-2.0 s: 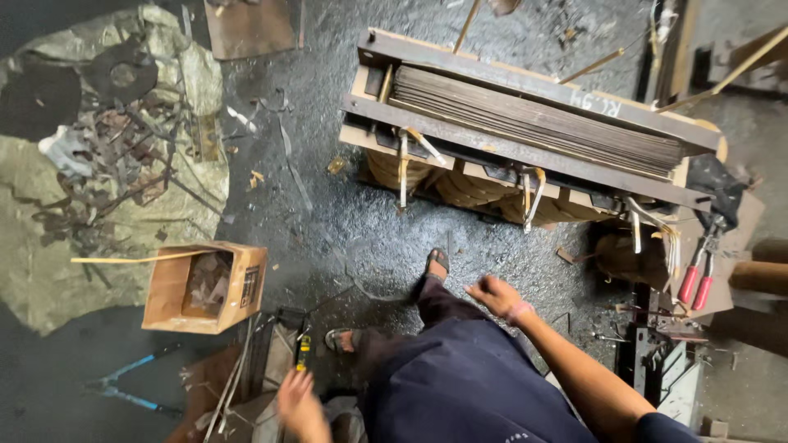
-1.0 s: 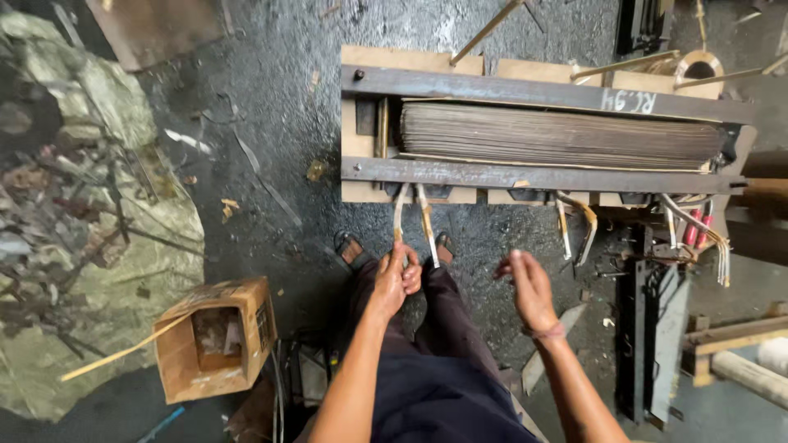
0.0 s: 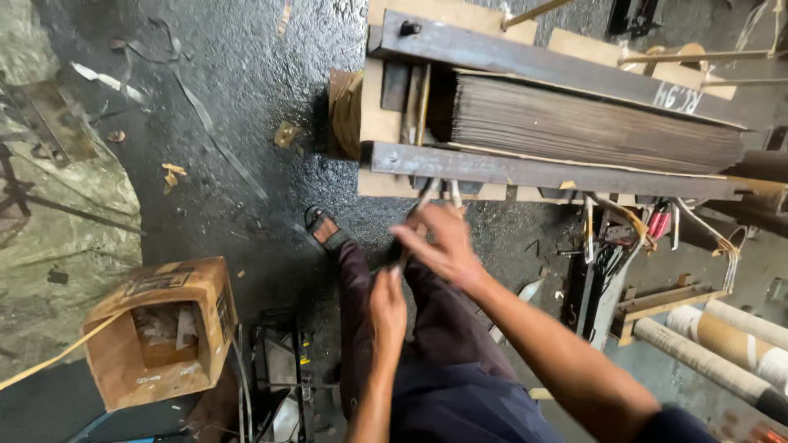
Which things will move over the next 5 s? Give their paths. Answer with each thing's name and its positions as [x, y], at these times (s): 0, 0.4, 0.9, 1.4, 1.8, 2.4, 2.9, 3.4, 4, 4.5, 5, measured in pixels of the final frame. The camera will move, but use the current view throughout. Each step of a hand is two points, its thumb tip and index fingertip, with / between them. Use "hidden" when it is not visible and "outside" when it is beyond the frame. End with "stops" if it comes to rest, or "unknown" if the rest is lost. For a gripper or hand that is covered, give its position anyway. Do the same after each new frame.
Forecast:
long taped wire lead: [414, 228] [391, 243] [388, 248] [405, 255] [400, 248] [400, 248] [400, 248] [400, 248] [400, 248] [400, 242] [405, 219]
short taped wire lead: [454, 193] [452, 231] [493, 205] [512, 218] [473, 215] stops
long taped wire lead: [634, 224] [634, 224] [634, 224] [634, 224] [634, 259] [549, 227] [555, 225] [555, 247] [551, 234] stops
short taped wire lead: [589, 230] [589, 230] [589, 230] [589, 230] [589, 230] [577, 233] [596, 226] [632, 208] [620, 218] stops
left hand: [394, 270]/[396, 265] [430, 245]/[458, 254] [393, 274]/[379, 259] [412, 288]/[402, 278] [566, 230]/[578, 247] [488, 240]/[489, 255] [511, 243]/[499, 242] [510, 270]/[504, 262] [511, 278]/[500, 262] [384, 295]/[385, 292] [384, 257]/[395, 270]
right hand: [399, 234]/[411, 230] [497, 245]/[493, 257] [434, 276]/[465, 249] [464, 271]/[502, 249] [659, 328]/[664, 333] [547, 239]/[508, 240] [607, 230]/[548, 230] [645, 199]/[659, 190] [472, 261]/[480, 233] [472, 251]/[487, 240] [347, 244]/[347, 227]

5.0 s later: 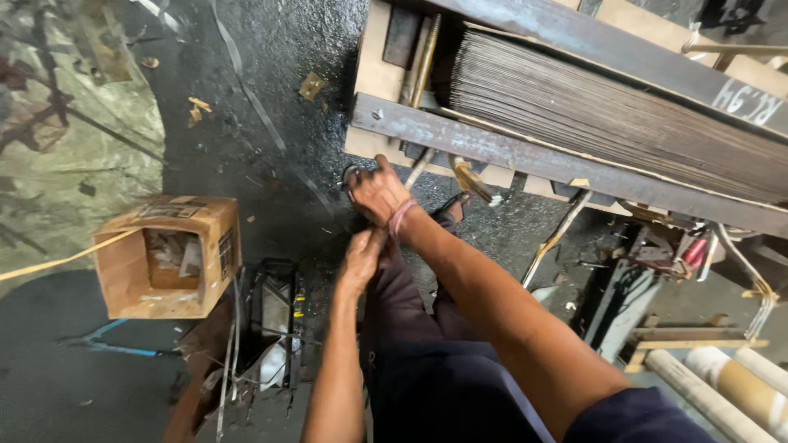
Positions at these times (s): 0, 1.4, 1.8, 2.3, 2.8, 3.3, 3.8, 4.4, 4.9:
long taped wire lead: [408, 181] hidden [402, 205] stops
short taped wire lead: [473, 182] [378, 196] [469, 184] stops
long taped wire lead: [550, 240] [563, 217] [557, 232] stops
long taped wire lead: [758, 283] [758, 283] [758, 283] [736, 277] [739, 290] [745, 292] [749, 293] [660, 289] [702, 253]
left hand: [384, 220]/[394, 236] [293, 171]/[306, 174] [410, 227]/[401, 225] [517, 301]/[510, 294] [481, 284]/[477, 280] [650, 268]/[646, 274] [646, 284]/[639, 301] [564, 289]/[593, 313] [596, 248]/[603, 253]
right hand: [344, 198]/[347, 179] [525, 188]/[520, 199] [578, 297]/[581, 300] [670, 270]/[663, 245] [692, 299]/[657, 279] [658, 312]/[640, 307] [616, 282]/[622, 261] [587, 256]/[596, 258] [614, 235]/[569, 243]

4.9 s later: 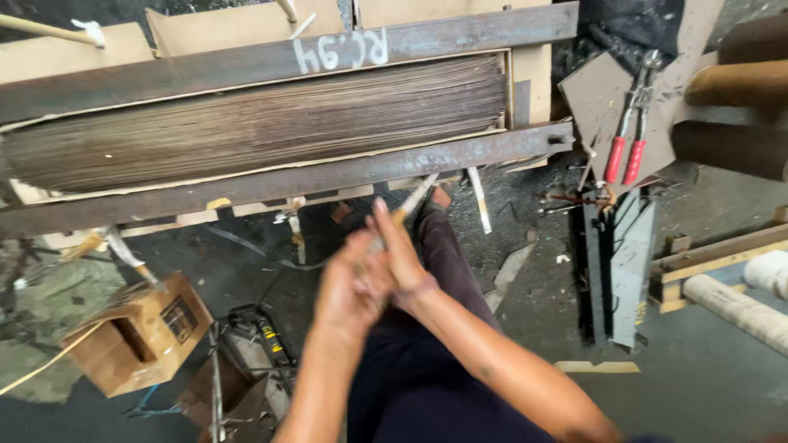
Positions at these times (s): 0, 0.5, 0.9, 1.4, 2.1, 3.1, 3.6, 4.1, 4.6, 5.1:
dark steel pliers: [532, 157] [532, 157] [532, 157] [532, 157] [532, 157] hidden hidden [522, 146] [499, 160] [521, 189]
long taped wire lead: [401, 214] [387, 220] [389, 214] [390, 218] [412, 228] [412, 228] [411, 232] [408, 234] stops
short white wire lead: [480, 199] [480, 199] [480, 199] [485, 205] [477, 194] [478, 188] [480, 177] [483, 166] stops
left hand: [363, 231]/[375, 233] [357, 246]/[344, 221] [343, 223]/[343, 220] [350, 222]/[352, 217] [414, 230]/[401, 229] [415, 225]/[409, 225] [413, 229]/[406, 222] [405, 249]/[386, 234] [424, 261]/[417, 250] [529, 252]/[511, 238]
right hand: [386, 210]/[369, 228] [436, 237]/[433, 244] [478, 251]/[484, 256] [475, 198]/[453, 214] [496, 193]/[469, 210] [449, 210]/[495, 182] [431, 117]/[485, 91] [499, 186]/[506, 151] [505, 184]/[517, 167] [504, 209]/[501, 210]

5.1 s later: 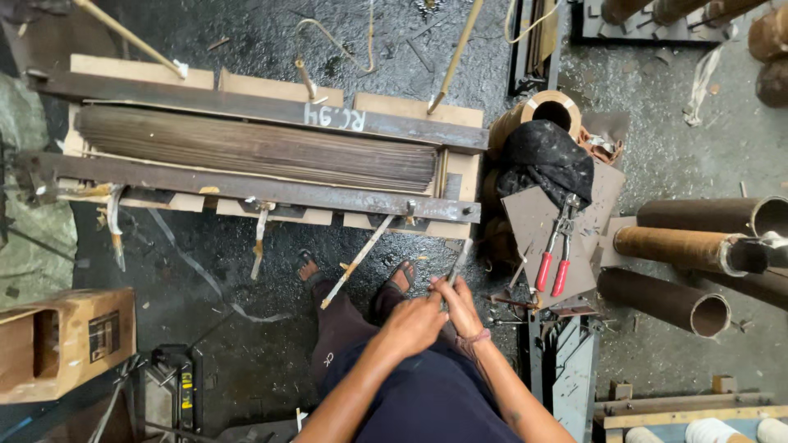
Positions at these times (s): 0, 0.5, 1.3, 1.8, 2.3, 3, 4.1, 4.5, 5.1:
dark steel pliers: [456, 268] [477, 301] [462, 233] [440, 251] [426, 248] [419, 248] [421, 249] [427, 247] [432, 231]
short white wire lead: [411, 212] [419, 209] [409, 213] [409, 213] hidden hidden [413, 218] [413, 217] [433, 209]
left hand: [449, 314]/[438, 302] [429, 206]/[417, 213] [477, 247]/[485, 245] [459, 279]/[465, 276] [436, 282]/[444, 266] [405, 289]/[418, 285] [421, 288]/[433, 285] [447, 276]/[435, 264] [444, 248]/[428, 234]
right hand: [438, 280]/[438, 283] [469, 287]/[459, 304] [462, 276]/[480, 251] [429, 251]/[424, 246] [419, 240]/[419, 243] [415, 239]/[420, 245] [416, 262]/[429, 255] [408, 252]/[417, 237] [417, 237]/[427, 224]

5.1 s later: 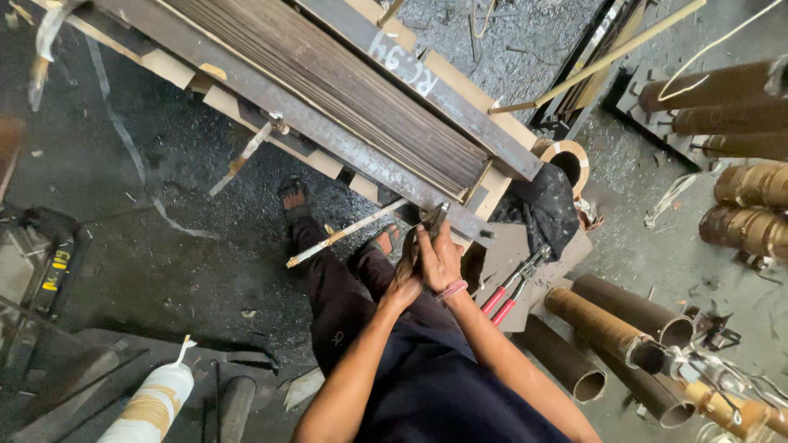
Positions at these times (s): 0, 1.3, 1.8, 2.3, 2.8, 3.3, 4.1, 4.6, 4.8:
dark steel pliers: [431, 231] [440, 239] [429, 234] [411, 232] [413, 225] [410, 222] [361, 196] [369, 246] [350, 244]
short taped wire lead: [278, 123] [278, 123] [278, 123] [278, 123] [278, 123] [278, 123] [286, 136] [290, 143] [281, 137]
short white wire lead: [441, 209] [448, 216] [433, 201] [425, 200] [427, 200] [420, 194] [444, 212] stops
left hand: [433, 252]/[419, 229] [451, 263]/[434, 232] [439, 273]/[430, 256] [420, 274]/[413, 270] [428, 258]/[410, 240] [427, 265]/[430, 269] [319, 221]/[322, 208] [297, 143]/[294, 131] [286, 129]/[285, 119]
right hand: [416, 231]/[429, 221] [419, 247]/[427, 228] [417, 245]/[431, 249] [397, 254]/[416, 235] [403, 234]/[423, 223] [403, 236]/[416, 242] [349, 205]/[354, 205] [357, 255]/[369, 242] [337, 252]/[346, 258]

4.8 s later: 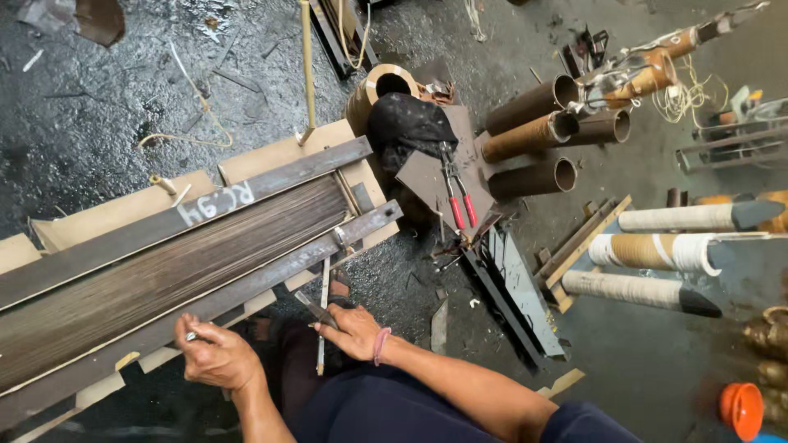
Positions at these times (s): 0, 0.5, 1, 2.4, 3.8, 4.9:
dark steel pliers: [320, 313] [341, 277] [350, 254] [262, 294] [277, 314] [220, 317]
short taped wire lead: [192, 336] [201, 324] [210, 310] [235, 282] [211, 286] [224, 287]
left hand: [189, 321]/[181, 316] [193, 329]/[199, 309] [220, 307]/[218, 295] [294, 311]/[266, 298] [314, 355]/[282, 339] [195, 366]/[200, 343]
right hand: [319, 329]/[330, 322] [342, 291]/[348, 282] [347, 268]/[350, 260] [246, 319]/[248, 289] [249, 327]/[261, 329] [216, 317]/[203, 339]

